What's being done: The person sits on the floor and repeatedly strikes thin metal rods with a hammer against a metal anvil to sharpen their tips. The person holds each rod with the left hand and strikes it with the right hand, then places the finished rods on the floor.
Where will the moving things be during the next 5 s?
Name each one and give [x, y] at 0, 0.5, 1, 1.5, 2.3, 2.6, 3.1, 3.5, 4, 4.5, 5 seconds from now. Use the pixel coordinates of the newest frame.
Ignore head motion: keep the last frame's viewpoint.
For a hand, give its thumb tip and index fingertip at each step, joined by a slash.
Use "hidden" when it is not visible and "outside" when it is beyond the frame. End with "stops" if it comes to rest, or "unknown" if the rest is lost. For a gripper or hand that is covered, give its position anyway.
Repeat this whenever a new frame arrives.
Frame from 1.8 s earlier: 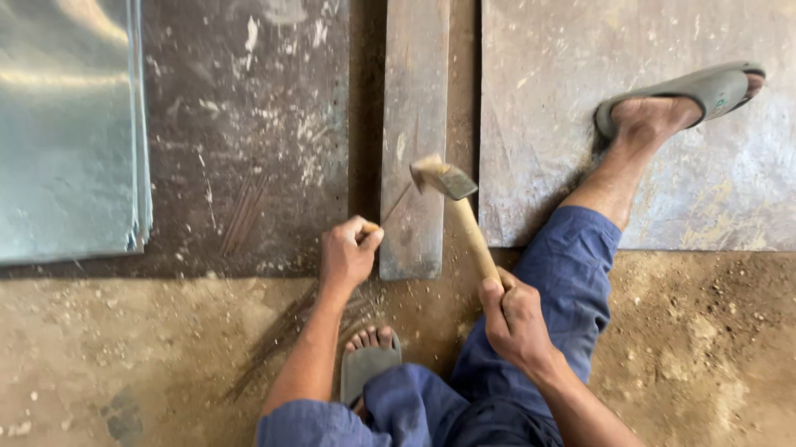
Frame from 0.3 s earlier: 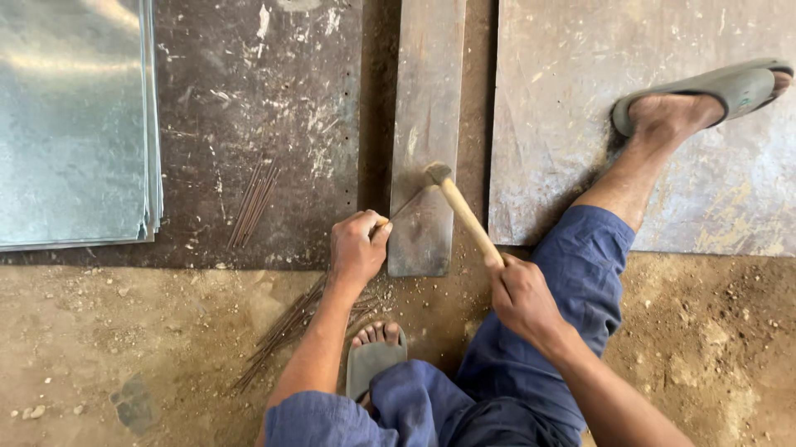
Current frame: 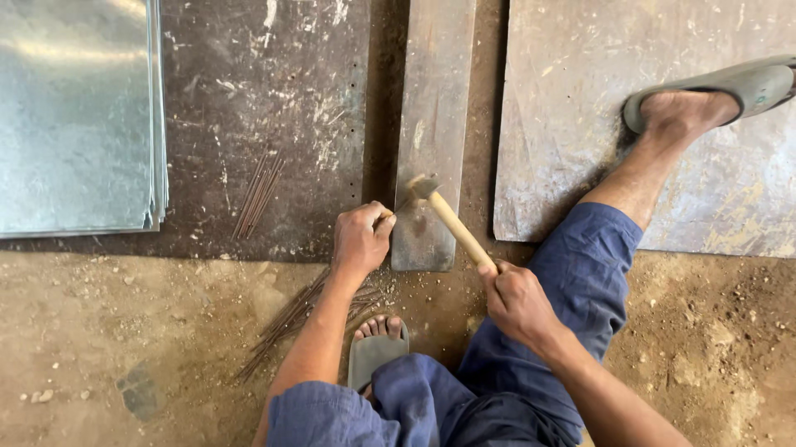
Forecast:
wooden-handled hammer: [456, 228] [477, 235] [491, 221] [480, 224] [467, 253] [464, 253] [468, 246] [485, 244] [484, 232] [474, 239] [488, 244]
thin rusty metal rod: [398, 209] [402, 211] [405, 212] [398, 222] [394, 227] [395, 227] [400, 226] [395, 228] stops
left hand: [393, 217]/[389, 216] [396, 219]/[390, 218] [395, 228]/[390, 227] [397, 234]/[391, 231] [396, 235]/[391, 231] [396, 236]/[391, 232] [394, 238]/[390, 234] [390, 242]/[385, 239] [388, 242]/[385, 240] stops
right hand: [484, 278]/[493, 296] [498, 269]/[502, 288] [508, 265]/[509, 283] [504, 266]/[510, 289] [493, 285]/[506, 310] [491, 287]/[505, 312] [494, 279]/[511, 306] [502, 276]/[507, 296] [496, 273]/[506, 301] stops

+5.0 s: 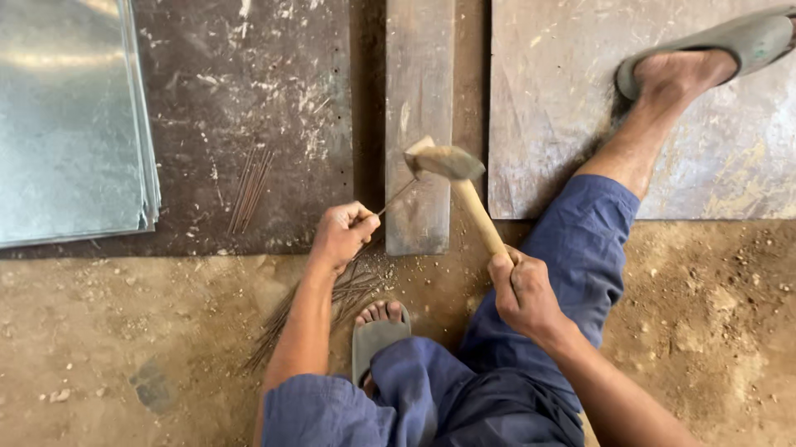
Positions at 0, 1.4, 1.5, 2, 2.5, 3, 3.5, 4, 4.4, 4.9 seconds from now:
wooden-handled hammer: [478, 215] [448, 237] [438, 231] [438, 231] [438, 231] [473, 196] [449, 209] [455, 212] [468, 202] [470, 178]
thin rusty metal rod: [386, 207] [366, 179] hidden hidden hidden [391, 184] [391, 193] [388, 190] [392, 188] [395, 183]
left hand: [377, 219]/[376, 223] [388, 217]/[393, 212] [412, 224]/[416, 219] [408, 249]/[411, 244] [389, 219]/[386, 216] [380, 207]/[375, 206] [380, 205]/[376, 204] [378, 207]/[376, 208] stops
right hand: [491, 246]/[500, 271] [467, 253]/[482, 224] [460, 238]/[467, 216] [445, 218]/[441, 221] [474, 235]/[467, 253] [493, 262]/[498, 269] [479, 252]/[494, 276] [481, 254]/[485, 271] [488, 235]/[493, 255] [495, 236]/[499, 268]

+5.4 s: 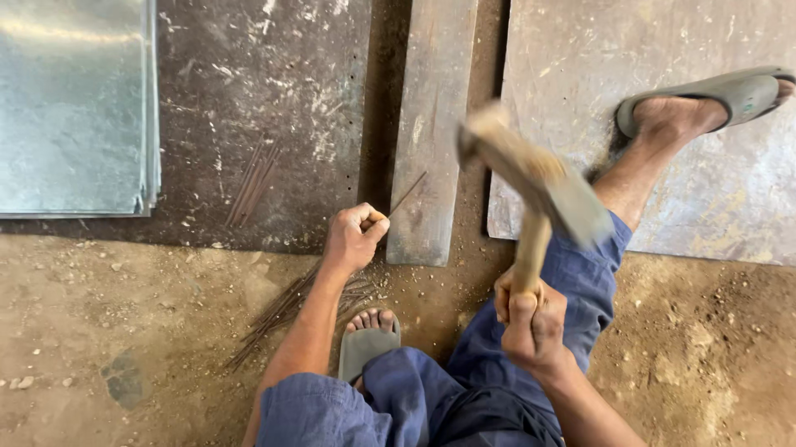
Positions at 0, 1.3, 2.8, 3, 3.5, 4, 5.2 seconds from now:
wooden-handled hammer: [532, 230] [454, 237] [462, 225] [466, 230] [464, 220] [485, 228] [458, 232]
left hand: [384, 222]/[381, 223] [387, 227]/[383, 226] [382, 224]/[380, 229] [382, 224]/[380, 229] [377, 230]/[375, 236] [375, 234]/[373, 237] [378, 225]/[377, 232]
right hand: [512, 276]/[503, 289] [484, 281]/[494, 305] [486, 268]/[493, 294] [484, 275]/[489, 296] [484, 269]/[493, 295] [494, 261]/[497, 287] [479, 270]/[490, 293]

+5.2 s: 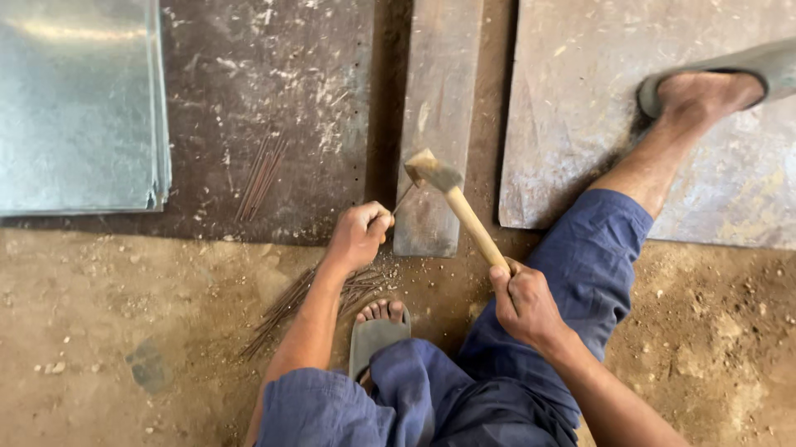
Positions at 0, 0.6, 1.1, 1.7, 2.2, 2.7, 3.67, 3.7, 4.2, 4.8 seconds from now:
wooden-handled hammer: [469, 220] [490, 248] [466, 226] [460, 208] [484, 259] [486, 195] [489, 207] [481, 204] [492, 182] [478, 205]
thin rusty metal rod: [399, 204] [386, 188] hidden hidden [409, 183] [409, 186] [408, 191] stops
left hand: [387, 214]/[386, 221] [380, 214]/[385, 217] [426, 236]/[428, 219] [417, 265]/[419, 256] [396, 214]/[390, 213] stops
right hand: [491, 259]/[503, 282] [506, 279]/[504, 320] [449, 242]/[446, 246] [438, 188]/[443, 184] [480, 292]/[488, 315] [493, 242]/[496, 257] [494, 247]/[498, 261] [490, 247]/[498, 265] [500, 230]/[499, 254] [489, 247]/[491, 267]

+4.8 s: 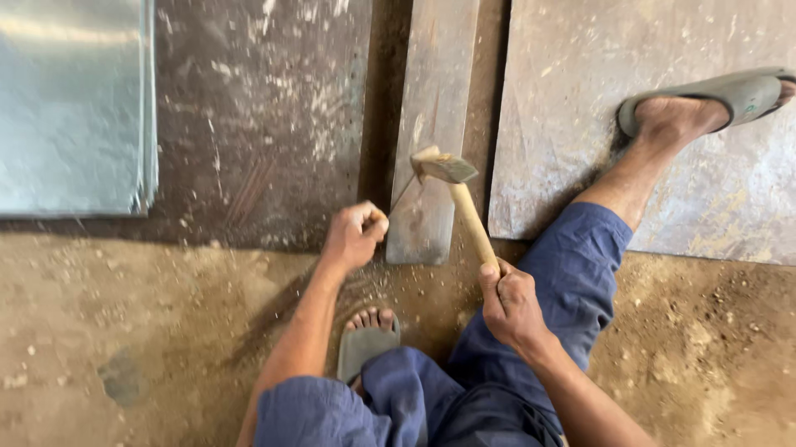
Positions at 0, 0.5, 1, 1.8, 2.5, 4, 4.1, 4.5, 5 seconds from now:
wooden-handled hammer: [470, 217] [471, 188] [455, 205] [473, 230] [468, 233] [443, 234] [442, 248] [469, 221] [495, 219]
thin rusty metal rod: [397, 201] [399, 195] [391, 205] [234, 188] stops
thin rusty metal rod: hidden hidden hidden [279, 297] [297, 260] [397, 206] stops
left hand: [384, 222]/[382, 225] [381, 220]/[380, 224] [375, 216]/[376, 221] [261, 312]/[254, 302] [293, 283]/[286, 270] [386, 213]/[382, 214] [386, 213]/[382, 213] [382, 218]/[378, 219] [380, 220]/[377, 222]
right hand: [482, 259]/[483, 279] [486, 234]/[492, 265] [478, 250]/[484, 271] [477, 271]/[486, 299] [473, 273]/[479, 296] [467, 282]/[474, 298] [467, 284]/[473, 296] [487, 263]/[494, 282] [501, 257]/[498, 276]

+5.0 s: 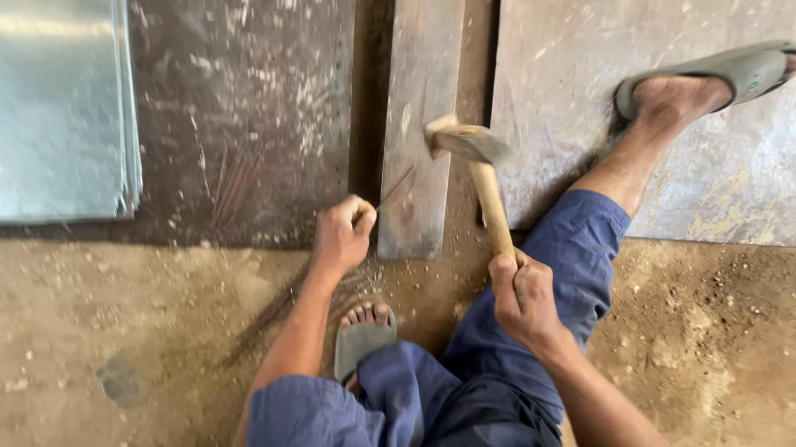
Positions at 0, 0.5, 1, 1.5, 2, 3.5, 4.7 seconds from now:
wooden-handled hammer: [490, 205] [463, 196] [459, 205] [457, 218] [448, 220] [463, 284] [449, 220]
right hand: [497, 244]/[495, 264] [484, 243]/[489, 269] [478, 241]/[487, 267] [475, 256]/[485, 276] [470, 265]/[483, 294] [465, 267]/[464, 260] [470, 262]/[480, 284]

